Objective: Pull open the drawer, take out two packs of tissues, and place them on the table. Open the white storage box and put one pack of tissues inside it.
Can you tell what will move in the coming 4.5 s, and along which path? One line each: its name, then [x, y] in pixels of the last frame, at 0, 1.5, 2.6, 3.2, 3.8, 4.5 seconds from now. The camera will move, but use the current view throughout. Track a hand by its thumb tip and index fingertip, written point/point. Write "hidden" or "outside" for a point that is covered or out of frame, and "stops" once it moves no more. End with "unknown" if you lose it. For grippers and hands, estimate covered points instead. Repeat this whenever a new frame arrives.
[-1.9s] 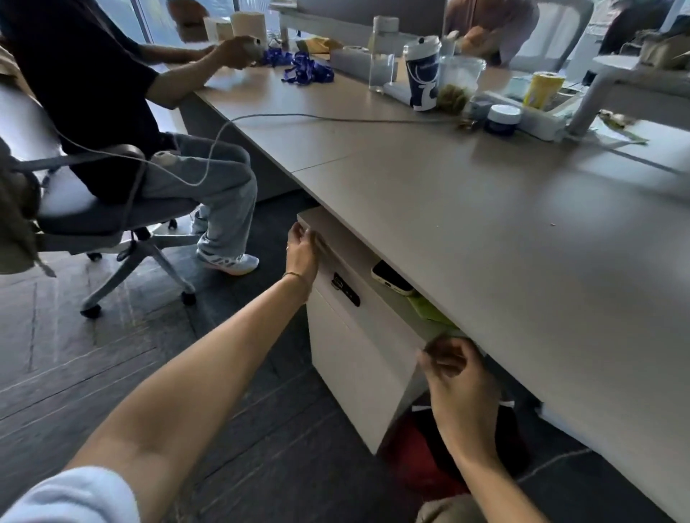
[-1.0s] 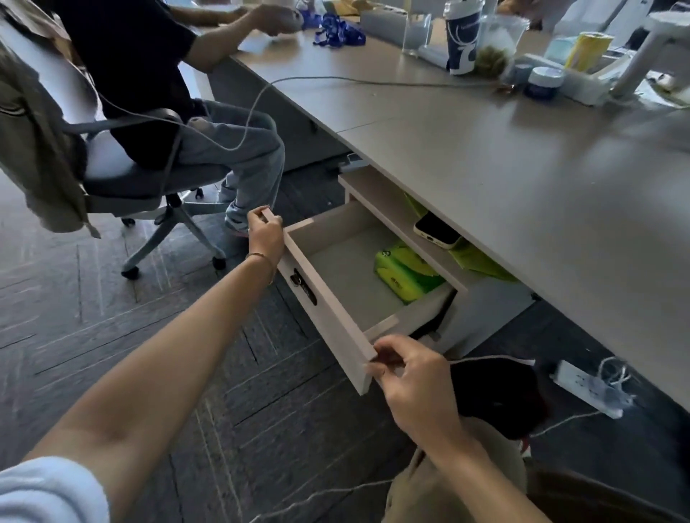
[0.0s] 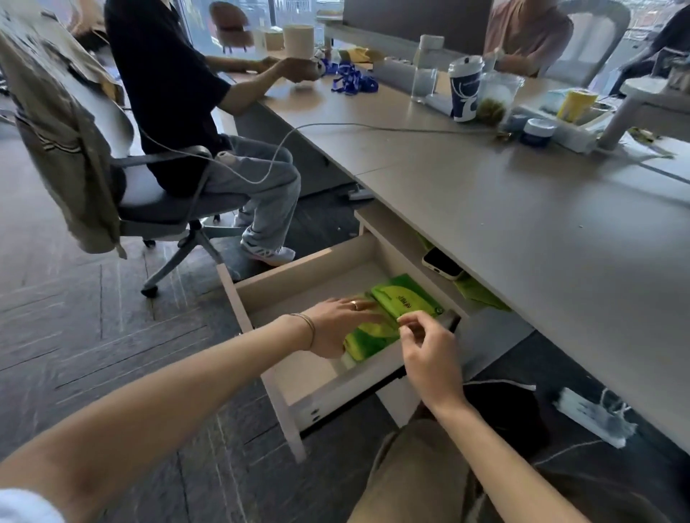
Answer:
green tissue pack: [406, 299] [382, 286] [610, 218] [581, 228] stops
green tissue pack: [367, 332] [336, 325] [532, 195] [540, 203] stops
left hand: [339, 343]/[383, 312] [330, 348]/[342, 293] [542, 210]/[508, 174] outside outside outside
right hand: [403, 328]/[395, 324] [372, 315]/[382, 233] [611, 224]/[639, 164] outside outside outside

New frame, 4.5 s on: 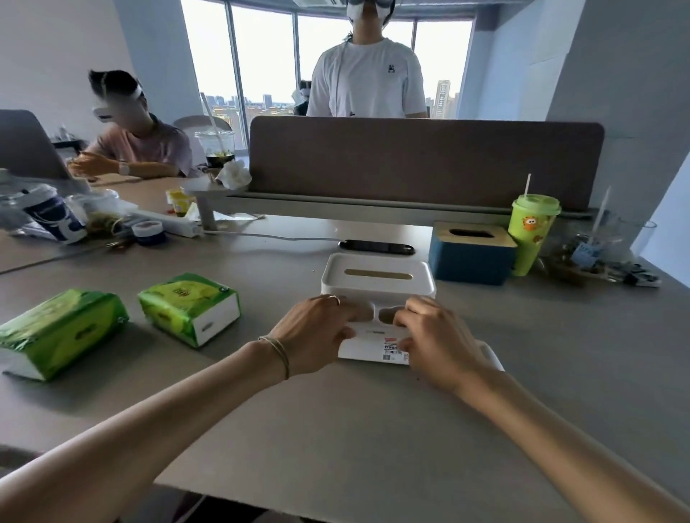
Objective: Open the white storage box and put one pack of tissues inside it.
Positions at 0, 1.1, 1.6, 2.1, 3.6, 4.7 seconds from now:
green tissue pack: [190, 307] [190, 307] [190, 307] [190, 307] [190, 307] [278, 258]
white slotted lid: [378, 283] [376, 281] [474, 277] [577, 349] stops
left hand: [352, 326]/[373, 307] [362, 308]/[362, 309] [459, 294]/[456, 298] [567, 357]/[566, 354] [236, 282]/[238, 267] [247, 242]/[250, 224]
right hand: [400, 339]/[391, 322] [396, 315]/[394, 316] [506, 305]/[506, 302] [616, 380]/[605, 374] [266, 294]/[257, 277] [276, 276]/[290, 225]

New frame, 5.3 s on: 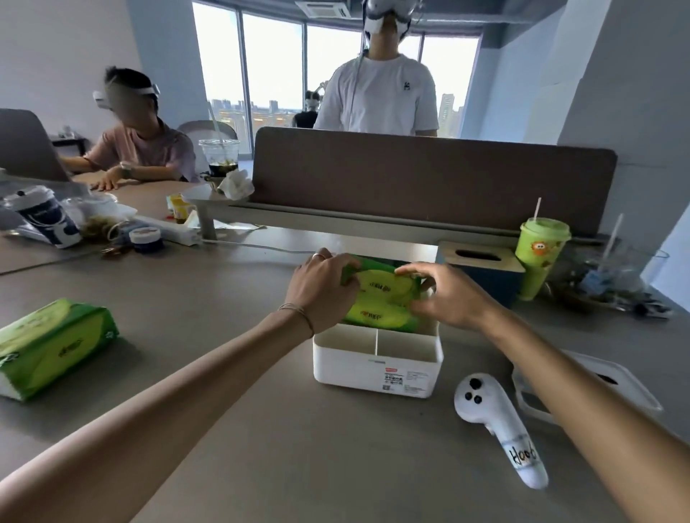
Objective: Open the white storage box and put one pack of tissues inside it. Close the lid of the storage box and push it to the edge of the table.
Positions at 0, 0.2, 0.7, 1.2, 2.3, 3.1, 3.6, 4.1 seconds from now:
white slotted lid: [591, 386] [591, 386] [591, 386] [600, 394] [423, 306] [382, 315] stops
left hand: [354, 275]/[361, 264] [358, 289]/[363, 280] [456, 288]/[451, 269] [569, 389]/[575, 361] [393, 292]/[413, 275] [361, 314]/[372, 299] [377, 294]/[369, 271] [373, 296]/[368, 272]
right hand: [404, 308]/[396, 274] [404, 303]/[397, 280] [505, 305]/[492, 283] [626, 389]/[604, 367] [432, 303]/[423, 289] [394, 319]/[388, 303] [382, 298]/[395, 275] [388, 300]/[395, 277]

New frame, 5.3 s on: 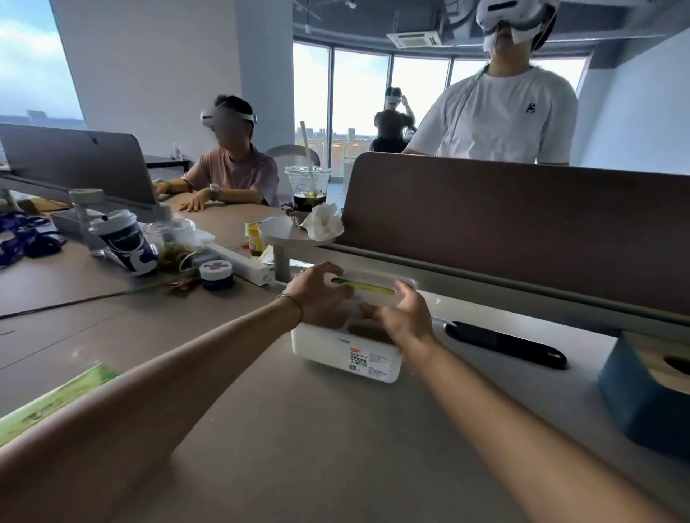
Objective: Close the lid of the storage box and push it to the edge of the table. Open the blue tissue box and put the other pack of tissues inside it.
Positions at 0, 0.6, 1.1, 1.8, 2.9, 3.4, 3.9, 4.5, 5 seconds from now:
blue tissue box: [647, 408] [647, 408] [647, 408] [660, 411] [446, 497] [440, 492] [444, 476] stops
wooden slotted lid: [663, 367] [663, 367] [663, 367] [681, 356] [440, 431] [442, 428] [477, 391] outside outside
left hand: [353, 291]/[344, 276] [383, 294]/[381, 268] [665, 381]/[658, 334] [686, 398]/[672, 358] outside/[388, 357] [394, 505]/[374, 354] [483, 461]/[470, 305] outside/[651, 446] outside/[632, 455]
right hand: [354, 305]/[394, 281] [392, 303]/[419, 272] outside outside [450, 445]/[459, 468] [422, 406]/[457, 470] [476, 367]/[490, 396] outside outside/[676, 492]

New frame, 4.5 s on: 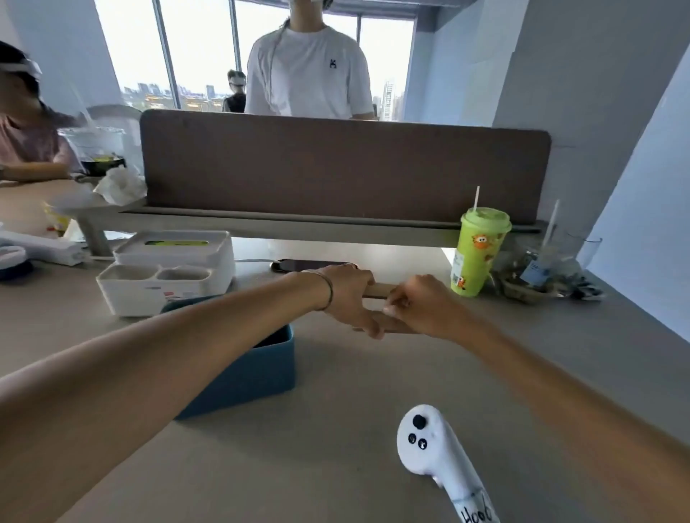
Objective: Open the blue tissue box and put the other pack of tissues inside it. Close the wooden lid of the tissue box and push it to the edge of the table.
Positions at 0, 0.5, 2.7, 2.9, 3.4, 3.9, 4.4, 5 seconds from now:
green tissue pack: hidden hidden outside [68, 275] [216, 297] [214, 336] [215, 343] [215, 343]
wooden slotted lid: [383, 307] [390, 327] hidden [334, 345] [334, 345] [334, 345] [334, 345] [391, 319]
left hand: [385, 336]/[369, 302] [388, 359]/[377, 315] unknown
right hand: [388, 307]/[387, 315] [397, 321]/[391, 327] outside [104, 307]/[84, 207] [241, 325]/[218, 237] [230, 342]/[241, 325] [352, 291]/[346, 299] [408, 308]/[401, 313]

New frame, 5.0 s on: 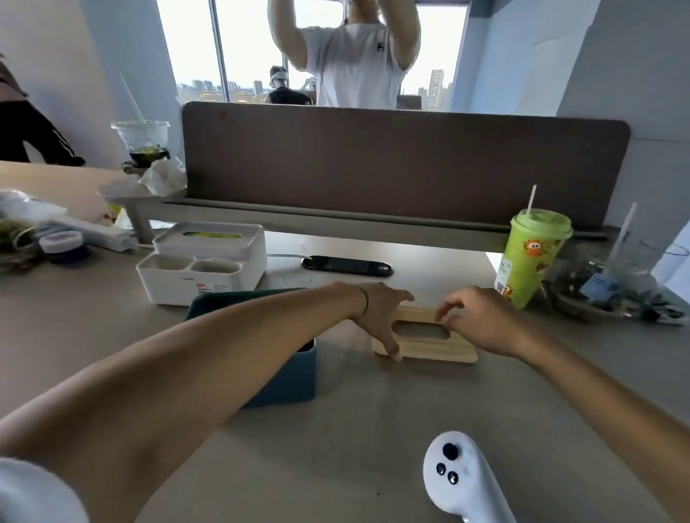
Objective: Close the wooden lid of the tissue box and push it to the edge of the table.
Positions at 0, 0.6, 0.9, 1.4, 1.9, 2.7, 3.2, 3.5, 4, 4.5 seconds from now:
wooden slotted lid: [423, 333] [318, 291] [176, 312] [118, 345] [130, 344] [128, 343] [139, 341] [139, 343] [143, 348] [147, 350]
left hand: [402, 359]/[412, 296] [323, 325]/[336, 253] [236, 339]/[262, 247] [209, 358]/[233, 273] [206, 357]/[235, 284] [206, 355]/[236, 286] [211, 350]/[236, 292] [210, 350]/[235, 290] [210, 357]/[230, 298] [211, 358]/[233, 311]
right hand: [443, 317]/[435, 322] [360, 336]/[352, 245] [306, 350]/[279, 250] [283, 362]/[254, 265] [279, 361]/[253, 268] [281, 356]/[252, 275] [276, 357]/[253, 288] [277, 354]/[251, 293] [279, 356]/[253, 300] [265, 341]/[258, 299]

